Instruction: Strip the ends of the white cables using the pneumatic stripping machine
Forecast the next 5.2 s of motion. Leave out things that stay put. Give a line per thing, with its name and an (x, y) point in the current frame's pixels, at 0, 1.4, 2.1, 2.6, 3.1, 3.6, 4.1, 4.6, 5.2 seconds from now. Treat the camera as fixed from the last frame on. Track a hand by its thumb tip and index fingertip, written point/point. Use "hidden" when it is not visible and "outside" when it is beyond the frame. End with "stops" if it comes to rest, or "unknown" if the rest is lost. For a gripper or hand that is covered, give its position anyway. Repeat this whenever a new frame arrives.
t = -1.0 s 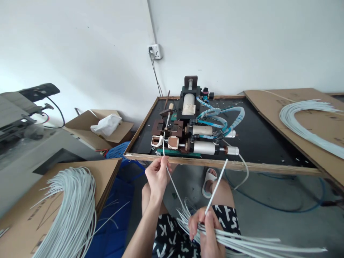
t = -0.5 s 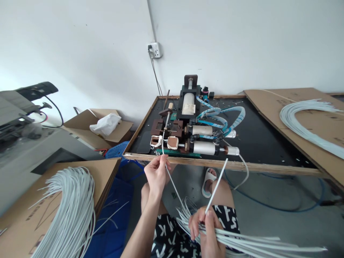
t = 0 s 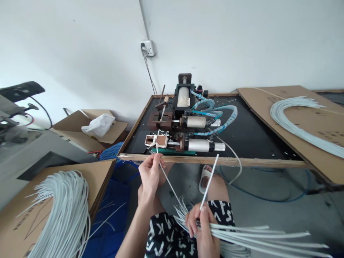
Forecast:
bundle of white cables: (214, 231) (211, 228) (213, 223) (211, 219) (205, 221) (208, 219) (212, 229) (212, 228) (213, 231)
white cable: (210, 181) (163, 172) (161, 170) (160, 171) (197, 176) hidden hidden hidden hidden
white cable: hidden hidden hidden hidden hidden (190, 179) (163, 172) (163, 167) (162, 168)
left hand: (159, 153)/(163, 158) (162, 155)/(167, 159) (160, 154)/(164, 156) (158, 157)/(163, 159) (191, 190)/(197, 177) (193, 183)/(195, 193) (162, 157)/(167, 166) (161, 152)/(165, 157) (159, 152)/(163, 156)
right hand: (205, 205)/(195, 220) (202, 203)/(187, 210) (204, 200)/(190, 207) (196, 198)/(184, 216) (188, 201)/(181, 227) (191, 199)/(187, 217) (203, 204)/(189, 207) (201, 202)/(188, 211) (200, 204)/(186, 215)

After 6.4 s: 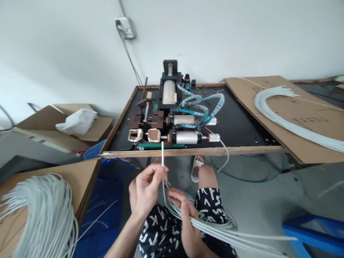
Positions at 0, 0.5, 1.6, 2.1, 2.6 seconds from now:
bundle of white cables: (197, 224) (196, 223) (198, 222) (193, 218) (187, 214)
white cable: (163, 176) (149, 170) (149, 168) (182, 178) hidden
left hand: (163, 166)/(167, 172) (145, 145)/(150, 147) (143, 142)/(147, 148) (178, 180)/(182, 179) (197, 205)/(202, 206)
right hand: (184, 200)/(170, 198) (185, 200)/(172, 216) (187, 198)/(175, 217) (175, 202)/(170, 230) (161, 211)/(169, 233)

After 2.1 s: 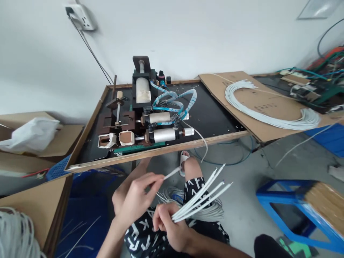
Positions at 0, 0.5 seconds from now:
bundle of white cables: (180, 214) (172, 212)
left hand: (162, 181)/(166, 179) (180, 200)/(186, 200)
right hand: (160, 203)/(158, 232) (147, 217)/(157, 237)

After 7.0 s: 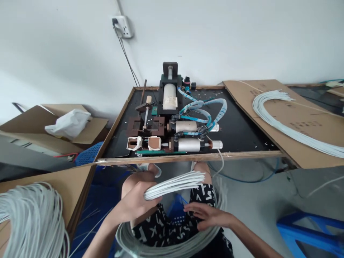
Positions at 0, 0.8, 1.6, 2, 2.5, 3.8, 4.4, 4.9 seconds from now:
bundle of white cables: (156, 251) (174, 196) (169, 202) (166, 205) (166, 205) (180, 204) (173, 202) (169, 202)
white cable: hidden (185, 181) (132, 164) (139, 169) (140, 169) (170, 172) hidden hidden
white cable: hidden hidden hidden (197, 191) (197, 190) (192, 192) (170, 180) (135, 169)
left hand: (164, 196)/(157, 202) (170, 185)/(167, 198) (129, 177)/(135, 174) (136, 183)/(137, 177) (139, 180)/(140, 177) (166, 191)/(173, 176) (159, 186)/(161, 185) (134, 177)/(135, 176)
right hand: (199, 236)/(182, 210) (177, 187)/(168, 180) unknown

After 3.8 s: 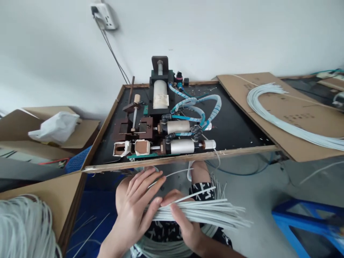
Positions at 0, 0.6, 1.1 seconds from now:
bundle of white cables: (175, 212) (169, 207) (164, 209)
white cable: (188, 197) (164, 186) (125, 177)
left hand: (160, 197)/(167, 180) (152, 194)/(154, 191) (124, 186)/(125, 184)
right hand: (172, 201)/(160, 205) (178, 196)/(170, 191) (178, 196)/(169, 194)

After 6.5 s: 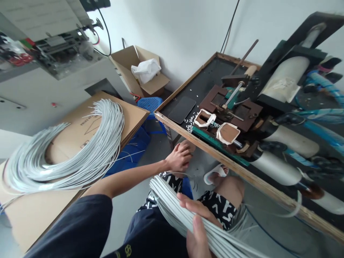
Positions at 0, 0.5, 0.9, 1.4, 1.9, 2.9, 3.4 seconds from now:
bundle of white cables: hidden hidden hidden (191, 205) (198, 197) (201, 201) (200, 203)
white cable: hidden hidden hidden hidden (208, 188) (190, 143) (188, 142)
left hand: (188, 165)/(194, 160) (187, 152)/(190, 150) unknown

